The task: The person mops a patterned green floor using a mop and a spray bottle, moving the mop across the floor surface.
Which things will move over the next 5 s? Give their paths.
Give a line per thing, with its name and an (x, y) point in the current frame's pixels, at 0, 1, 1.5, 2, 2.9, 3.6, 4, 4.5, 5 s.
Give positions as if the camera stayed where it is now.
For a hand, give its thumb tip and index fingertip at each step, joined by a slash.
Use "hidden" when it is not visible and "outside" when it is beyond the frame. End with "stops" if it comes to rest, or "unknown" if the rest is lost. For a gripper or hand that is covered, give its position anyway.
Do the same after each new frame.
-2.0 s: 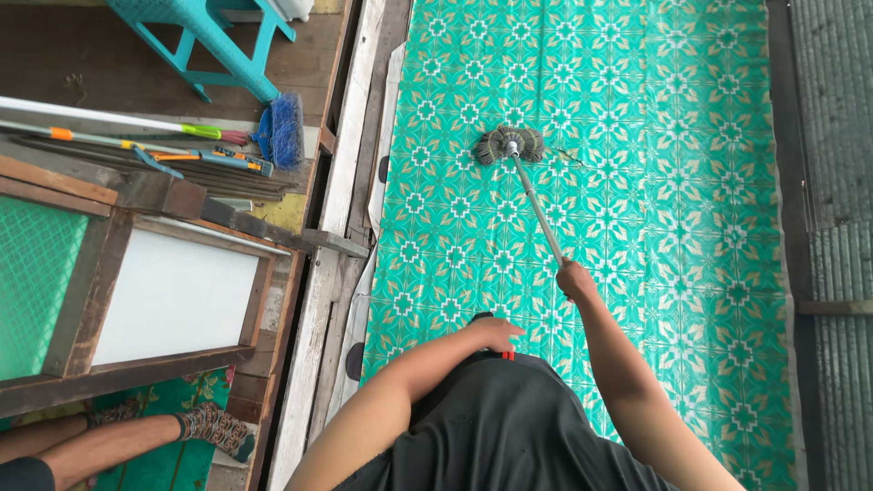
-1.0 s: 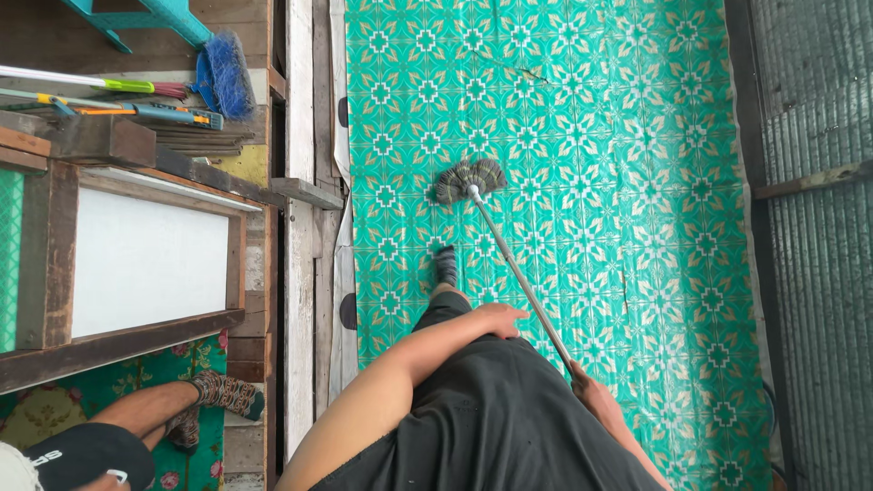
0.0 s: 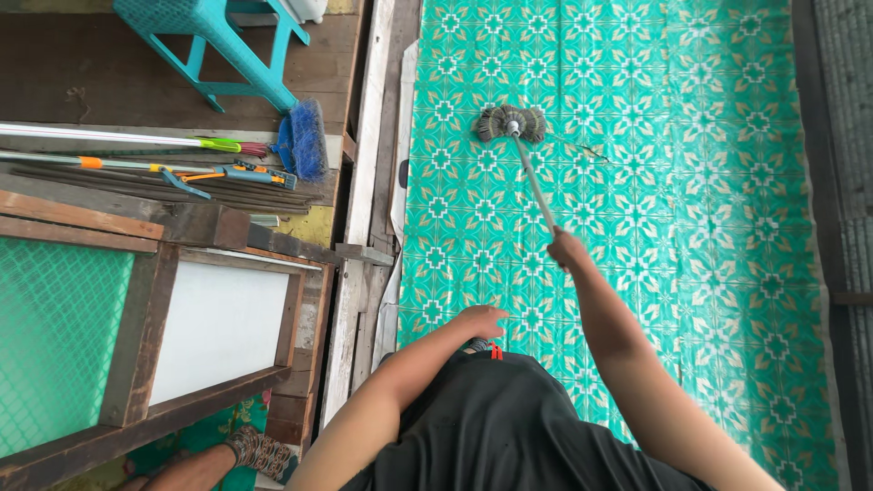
grey string mop with metal handle: (532, 179) (511, 295) (485, 163) (474, 204) (453, 271) (408, 140) (415, 194) (437, 312) (426, 303)
left hand: (501, 333)/(508, 315) (544, 392)/(545, 387) (516, 235)/(528, 220) (505, 293)/(511, 271) (500, 353)/(503, 334) (449, 232)/(451, 191) (450, 288)/(460, 263) (490, 417)/(503, 402) (482, 399)/(493, 381)
right hand: (556, 244)/(556, 219) (550, 438)/(559, 405) (523, 242)/(516, 234) (511, 310)/(499, 267) (495, 373)/(502, 351) (443, 205)/(446, 193) (457, 287)/(456, 254) (494, 443)/(493, 401) (476, 421)/(473, 388)

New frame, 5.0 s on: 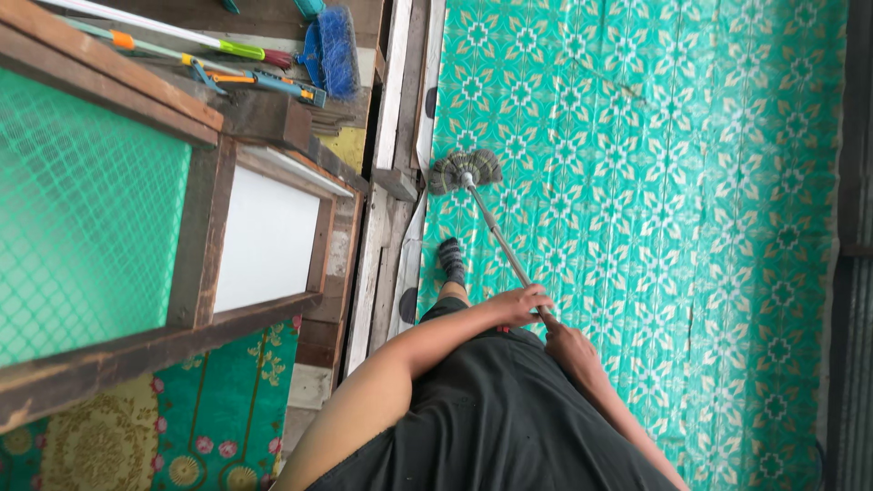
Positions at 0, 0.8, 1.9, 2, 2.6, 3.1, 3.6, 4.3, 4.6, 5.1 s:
grey string mop with metal handle: (492, 225) (484, 113) outside outside outside outside outside outside outside (586, 27)
left hand: (544, 321)/(556, 304) (530, 201)/(535, 188) outside outside outside outside outside outside outside (605, 1)/(601, 13)
right hand: (551, 337)/(545, 307) (535, 206)/(531, 195) outside outside outside outside outside outside outside outside/(499, 2)

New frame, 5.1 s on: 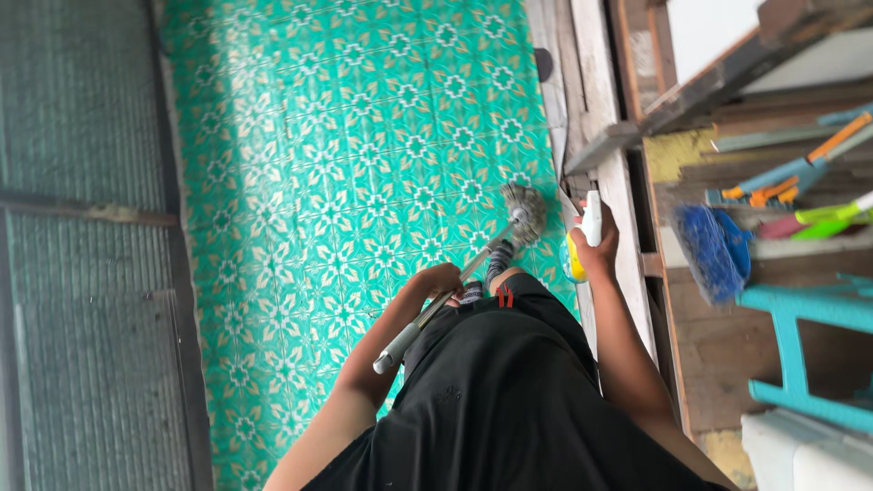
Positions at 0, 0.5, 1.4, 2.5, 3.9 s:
grey string mop with metal handle: (472, 266) (430, 208) (373, 209) (345, 283) (423, 286)
yellow spray bottle with white nozzle: (582, 243) (543, 191) (465, 186) (382, 187) (431, 197)
left hand: (462, 292)/(461, 286) (440, 242)/(434, 242) (391, 248)/(388, 241) (379, 288)/(375, 289) (544, 309)/(524, 315)
right hand: (575, 230)/(586, 203) (530, 164)/(534, 148) (437, 168)/(435, 155) (345, 193)/(332, 187) (409, 210)/(396, 206)

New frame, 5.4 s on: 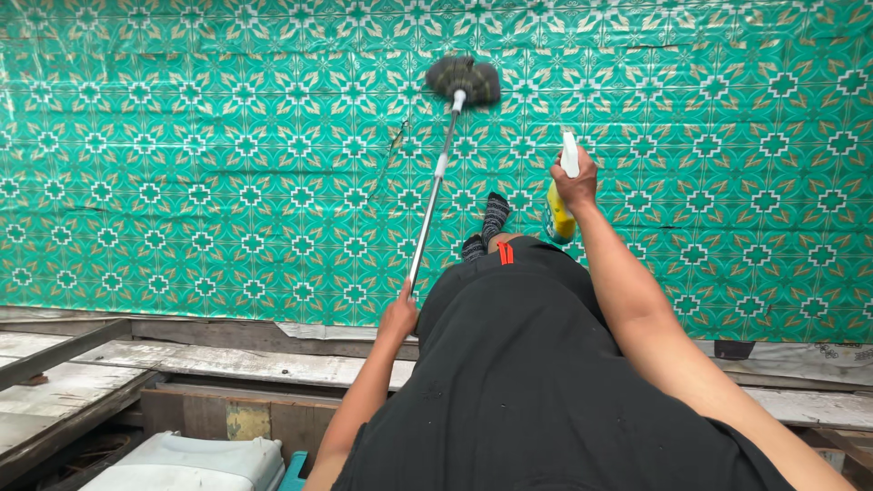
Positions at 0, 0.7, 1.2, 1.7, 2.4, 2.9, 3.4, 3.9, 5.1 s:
grey string mop with metal handle: (439, 175) (459, 174) (528, 159) (620, 153) (674, 184) (718, 194) (732, 206) (699, 226) (531, 299)
yellow spray bottle with white nozzle: (563, 198) (595, 210) (696, 186) (777, 203) (820, 252) outside outside outside (649, 279)
left hand: (413, 300)/(406, 278) (434, 297)/(425, 268) (510, 284)/(498, 251) (576, 279)/(569, 245) (612, 297)/(611, 261) (668, 316)/(657, 278) (697, 330)/(679, 297) (687, 352)/(664, 323) (583, 401)/(557, 382)
right hand: (555, 167)/(560, 158) (589, 175)/(598, 165) (696, 152)/(705, 140) (778, 172)/(789, 166) (839, 222)/(853, 217) outside outside outside (634, 277)/(629, 249)

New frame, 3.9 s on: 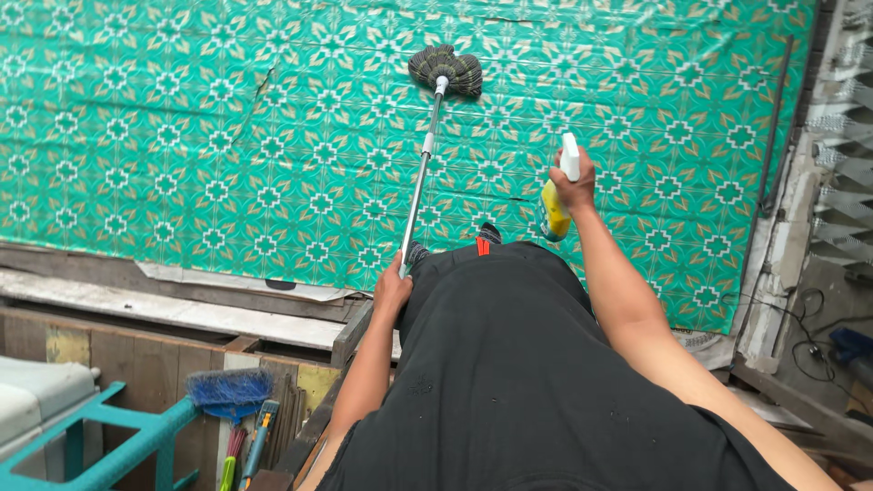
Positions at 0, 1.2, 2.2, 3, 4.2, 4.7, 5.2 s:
grey string mop with metal handle: (426, 155) (275, 216) (173, 277) (146, 341) (71, 418) (65, 419) (39, 412)
yellow spray bottle with white nozzle: (559, 195) (320, 189) (104, 219) outside outside outside outside
left hand: (407, 277)/(396, 251) (319, 322)/(303, 304) (264, 307)/(248, 310) (204, 358)/(196, 365) (111, 440)/(131, 434) (104, 448)/(128, 434) (67, 437)/(85, 420)
right hand: (552, 169)/(559, 157) (316, 180)/(312, 152) (119, 218)/(101, 204) (1, 393)/outside outside outside (47, 469)/(41, 463)

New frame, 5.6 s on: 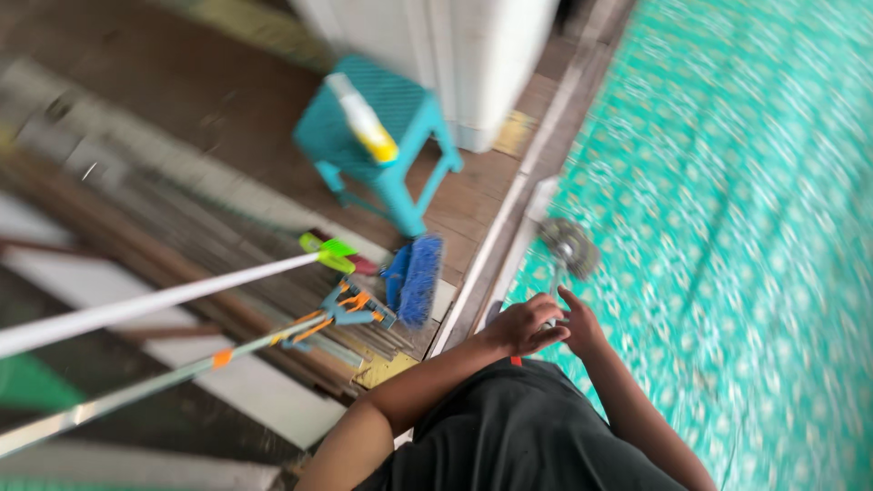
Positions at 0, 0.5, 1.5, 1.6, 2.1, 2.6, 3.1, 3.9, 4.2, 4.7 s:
grey string mop with metal handle: (558, 277) (616, 352) outside outside outside outside outside outside outside outside
left hand: (565, 336)/(561, 319) outside/(641, 473) outside outside outside outside outside outside outside outside
right hand: (554, 312)/(554, 288) (594, 420)/(594, 413) outside outside outside outside outside outside outside outside

